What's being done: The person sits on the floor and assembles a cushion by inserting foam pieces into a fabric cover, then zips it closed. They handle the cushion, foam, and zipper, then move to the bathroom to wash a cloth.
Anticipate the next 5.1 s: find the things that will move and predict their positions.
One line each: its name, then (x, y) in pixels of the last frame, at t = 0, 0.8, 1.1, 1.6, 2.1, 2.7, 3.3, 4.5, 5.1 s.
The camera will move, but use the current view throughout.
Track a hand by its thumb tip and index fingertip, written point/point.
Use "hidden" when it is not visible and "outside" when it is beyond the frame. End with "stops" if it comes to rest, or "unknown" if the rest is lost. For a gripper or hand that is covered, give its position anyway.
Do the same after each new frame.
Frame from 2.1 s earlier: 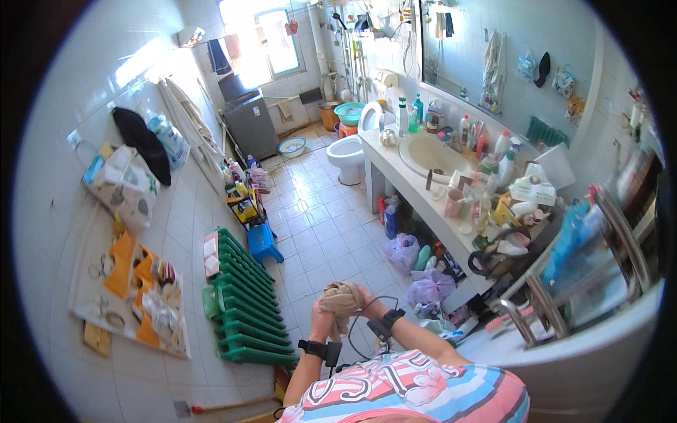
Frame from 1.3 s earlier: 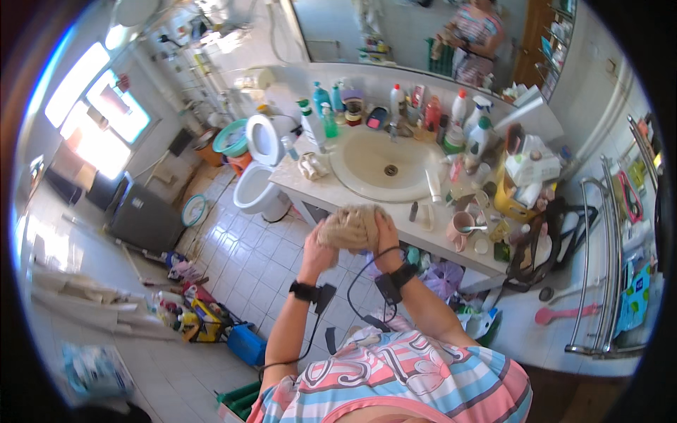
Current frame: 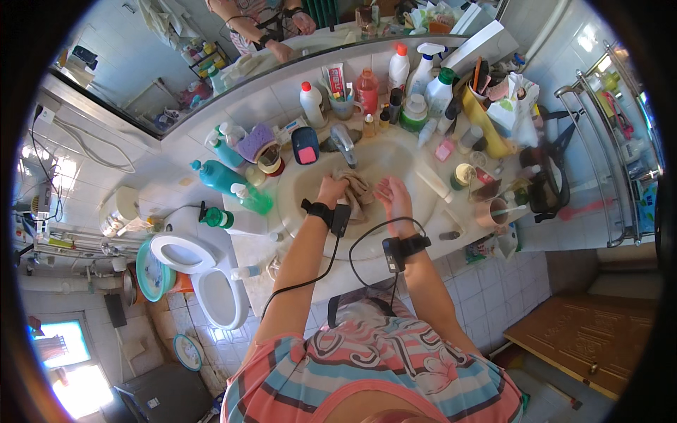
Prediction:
left hand: (346, 182)/(341, 177) (358, 182)/(352, 181) (357, 186)/(350, 177) (348, 193)/(344, 190) (342, 186)/(335, 195) (329, 182)/(329, 191) (346, 184)/(356, 191) (359, 189)/(358, 193) (345, 186)/(360, 184)
right hand: (391, 179)/(386, 176) (373, 124)/(351, 131) (397, 165)/(385, 168) (366, 177)/(364, 177) (366, 185)/(365, 178) (379, 181)/(372, 180) (371, 178)/(362, 182) (361, 186)/(357, 188) (364, 185)/(363, 173)

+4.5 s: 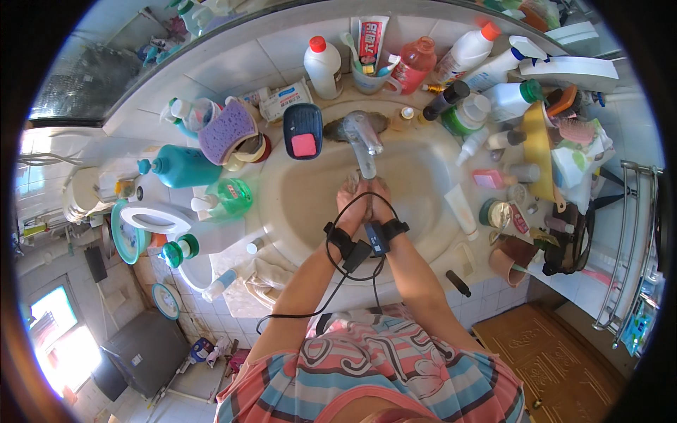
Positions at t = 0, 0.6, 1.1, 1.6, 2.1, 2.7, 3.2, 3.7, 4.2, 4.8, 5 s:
beige cloth: (361, 192) (363, 190) (350, 188) (364, 195) (364, 187) (367, 184) (374, 186) (362, 190) (374, 179) (350, 194) (365, 189)
left hand: (367, 181)/(364, 182) (350, 172)/(368, 171) (324, 170)/(337, 166) (341, 183)/(356, 182) (331, 178)/(336, 178) (328, 187)/(339, 186) (344, 171)/(340, 175) (338, 178)/(348, 175) (362, 193)/(359, 191) (350, 172)/(351, 179) (348, 175)/(363, 180)
right hand: (369, 175)/(364, 176) (374, 180)/(376, 162) (389, 168)/(382, 166) (401, 174)/(395, 171) (410, 174)/(424, 168) (388, 186)/(383, 178) (391, 178)/(392, 169) (377, 181)/(352, 184) (366, 168)/(355, 170) (356, 184)/(345, 185) (376, 174)/(364, 173)

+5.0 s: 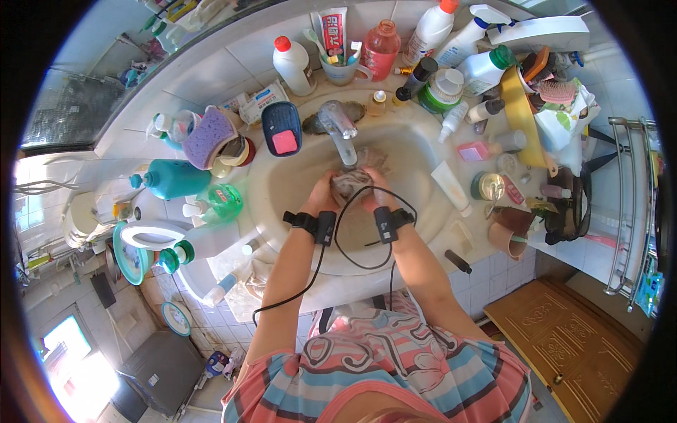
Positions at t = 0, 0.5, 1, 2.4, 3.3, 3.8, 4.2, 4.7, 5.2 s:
beige cloth: (353, 180) (359, 180) (350, 179) (339, 200) stops
left hand: (335, 169)/(351, 172) (371, 188)/(364, 180) (345, 163)/(341, 170) outside (337, 191)/(335, 181) (310, 201)/(311, 191) (305, 368)/(327, 348) (290, 355)/(303, 339) (397, 260)/(387, 252)
right hand: (362, 164)/(350, 165) (360, 158)/(344, 172) (356, 164)/(346, 168) (393, 168)/(391, 168) (211, 358)/(203, 349) (227, 376)/(206, 354) outside outside (404, 248)/(390, 251)

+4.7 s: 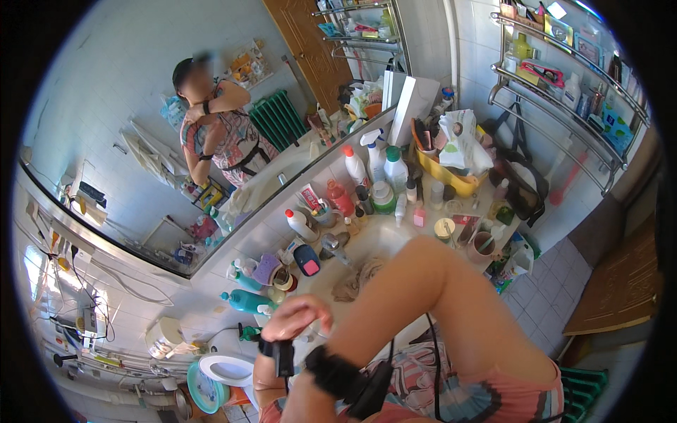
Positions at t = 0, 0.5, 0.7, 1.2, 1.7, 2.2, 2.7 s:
left hand: (308, 314)/(320, 319) (380, 290)/(377, 291) (436, 280)/(431, 264) (557, 338)/(566, 308) (527, 400)/(552, 377) (387, 354)/(400, 349) (398, 346)/(409, 337)
right hand: outside (367, 272)/(362, 277) (355, 209)/(352, 212) (364, 222)/(363, 224) (387, 237)/(385, 241) (408, 261)/(408, 264) (410, 352)/(392, 358)

